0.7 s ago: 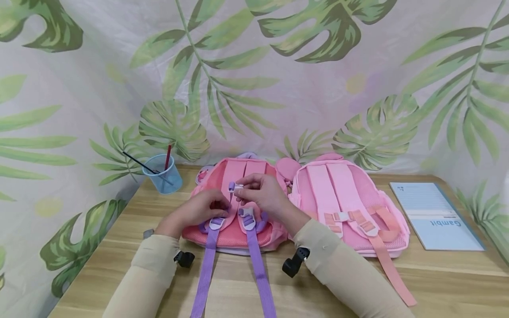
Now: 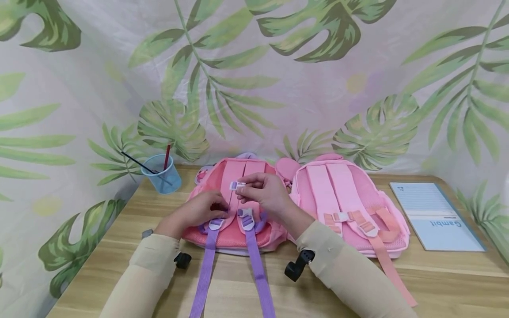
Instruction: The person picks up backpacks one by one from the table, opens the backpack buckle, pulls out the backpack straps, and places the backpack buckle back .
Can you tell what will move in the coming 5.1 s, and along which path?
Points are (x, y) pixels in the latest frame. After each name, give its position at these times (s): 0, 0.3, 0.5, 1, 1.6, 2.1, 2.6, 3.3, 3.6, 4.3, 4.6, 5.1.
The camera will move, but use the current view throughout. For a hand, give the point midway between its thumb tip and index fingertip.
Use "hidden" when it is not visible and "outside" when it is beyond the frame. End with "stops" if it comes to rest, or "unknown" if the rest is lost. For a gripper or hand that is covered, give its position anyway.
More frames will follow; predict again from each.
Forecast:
purple backpack chest strap with white buckle: (237, 185) (239, 185) (241, 186) (249, 190) (265, 198) (272, 207) stops
left hand: (221, 212) (221, 213) (221, 213) (221, 213) (220, 213) (221, 213) (220, 213) (220, 210) (221, 207) (244, 195) (262, 196) (284, 201)
right hand: (230, 185) (232, 184) (234, 184) (242, 188) (259, 197) (267, 206) (269, 211) (271, 211) (276, 211) (304, 209) (317, 208) (335, 208)

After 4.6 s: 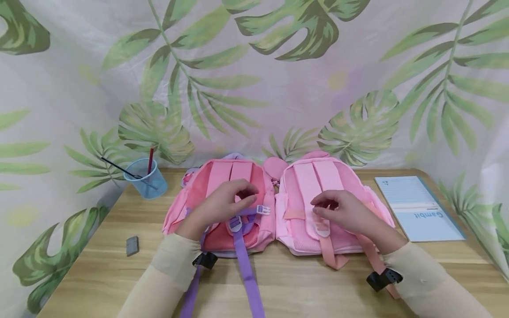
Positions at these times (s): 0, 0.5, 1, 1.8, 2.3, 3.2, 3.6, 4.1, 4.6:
white buckle socket on short peach strap: (332, 213) (332, 213) (332, 213) (332, 213) (331, 213) (333, 212) (336, 209) (336, 207) (346, 204)
left hand: (248, 196) (270, 201) (294, 206) (313, 215) stops
right hand: (303, 207) (321, 206) (328, 207) (322, 213) (319, 213) (323, 211) (326, 211) (326, 207) (332, 205)

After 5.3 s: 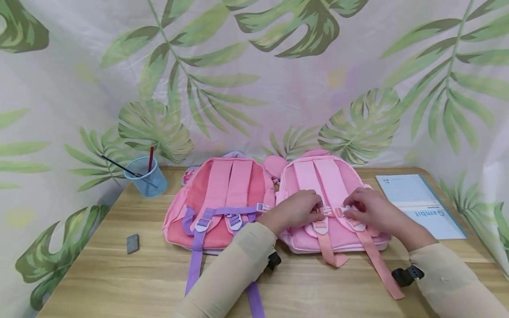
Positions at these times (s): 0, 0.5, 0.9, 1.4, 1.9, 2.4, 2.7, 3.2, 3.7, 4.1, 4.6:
peach backpack chest strap with white buckle: (326, 210) (327, 208) (327, 206) (327, 203) (327, 201) (327, 197) stops
left hand: (311, 213) (313, 211) (313, 208) (313, 206) (312, 203) (313, 199) stops
right hand: (333, 210) (333, 209) (333, 208) (332, 207) (323, 210) (321, 210) (320, 207) (323, 202) (329, 190) (324, 196) (319, 196)

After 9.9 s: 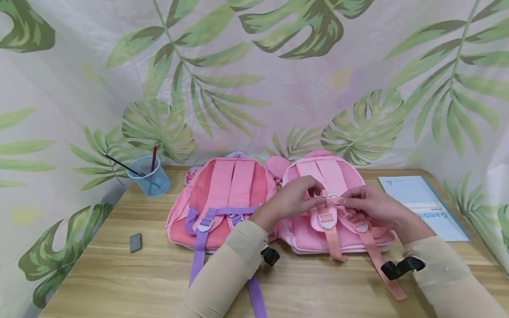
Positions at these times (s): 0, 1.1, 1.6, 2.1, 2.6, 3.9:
left hand: (313, 197) (318, 199) (318, 207) (318, 208) (318, 209) (321, 195)
right hand: (328, 203) (328, 197) (328, 197) (331, 193) (332, 192) (334, 201)

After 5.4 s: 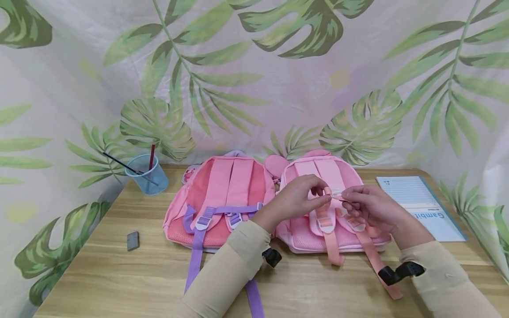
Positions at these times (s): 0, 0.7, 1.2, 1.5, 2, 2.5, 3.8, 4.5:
left hand: (318, 195) (319, 198) (315, 209) (316, 209) (314, 214) (315, 213) (323, 191) (323, 193)

